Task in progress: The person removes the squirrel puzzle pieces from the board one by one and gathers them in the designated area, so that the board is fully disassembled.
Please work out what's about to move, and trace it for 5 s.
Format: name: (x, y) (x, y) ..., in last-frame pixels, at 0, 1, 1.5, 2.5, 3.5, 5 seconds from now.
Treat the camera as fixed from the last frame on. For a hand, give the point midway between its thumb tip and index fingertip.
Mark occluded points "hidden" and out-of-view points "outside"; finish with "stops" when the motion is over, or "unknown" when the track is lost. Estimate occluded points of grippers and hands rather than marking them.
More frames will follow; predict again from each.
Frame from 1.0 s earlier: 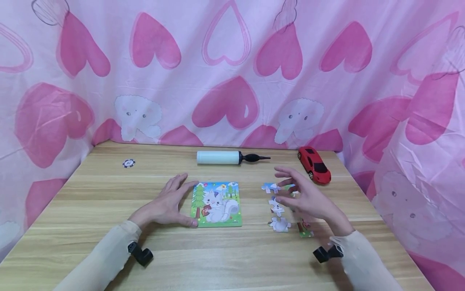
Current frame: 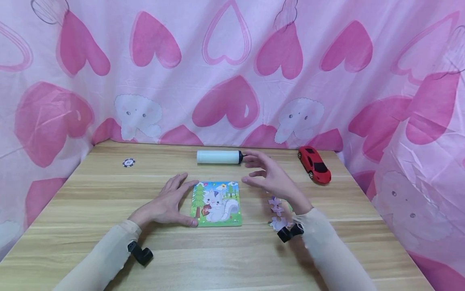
blue and green corner puzzle piece with trees: (232, 189) (232, 189) (232, 189) (230, 190) (229, 189) (241, 176)
right hand: (243, 167) (228, 182) (227, 186) (225, 197) (227, 191) (240, 177)

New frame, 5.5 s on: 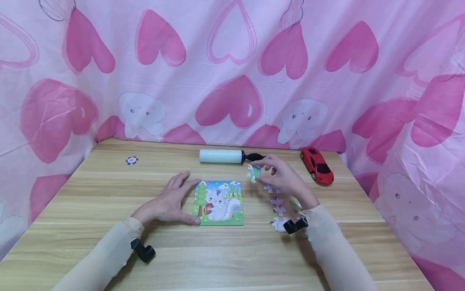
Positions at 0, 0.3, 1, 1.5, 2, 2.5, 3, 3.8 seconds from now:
blue and green corner puzzle piece with trees: (254, 172) (255, 177) (254, 185) stops
right hand: (254, 173) (254, 177) (253, 185) (252, 186) (253, 187) (250, 179) (244, 176) (234, 188)

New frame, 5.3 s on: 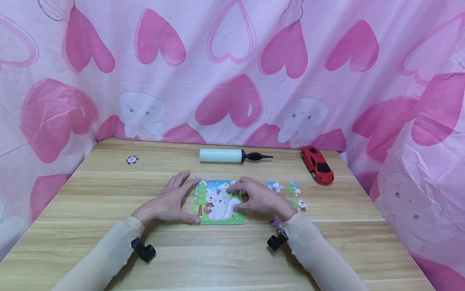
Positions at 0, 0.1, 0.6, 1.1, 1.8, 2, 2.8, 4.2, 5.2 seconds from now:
puzzle piece with white squirrel tail tip: (233, 200) (233, 200) (231, 199) (233, 198) (243, 183) (246, 179) (258, 193) (254, 205) (251, 206)
right hand: (229, 201) (229, 202) (230, 202) (230, 201) (241, 184) (244, 181) (258, 196) (254, 206) (244, 192)

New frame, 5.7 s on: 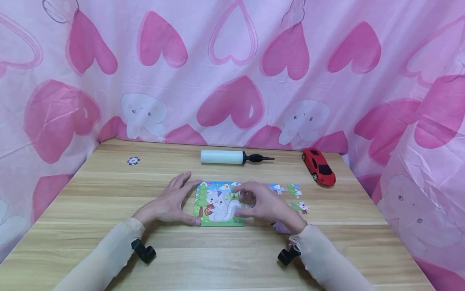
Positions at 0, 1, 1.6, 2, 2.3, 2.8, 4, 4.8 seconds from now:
green corner puzzle piece with grass and tail base: (235, 217) (235, 216) (235, 216) (235, 212) (239, 204) (256, 204) (258, 226) (258, 226)
right hand: (234, 204) (234, 216) (234, 215) (234, 213) (240, 206) (259, 206) (259, 228) (257, 221)

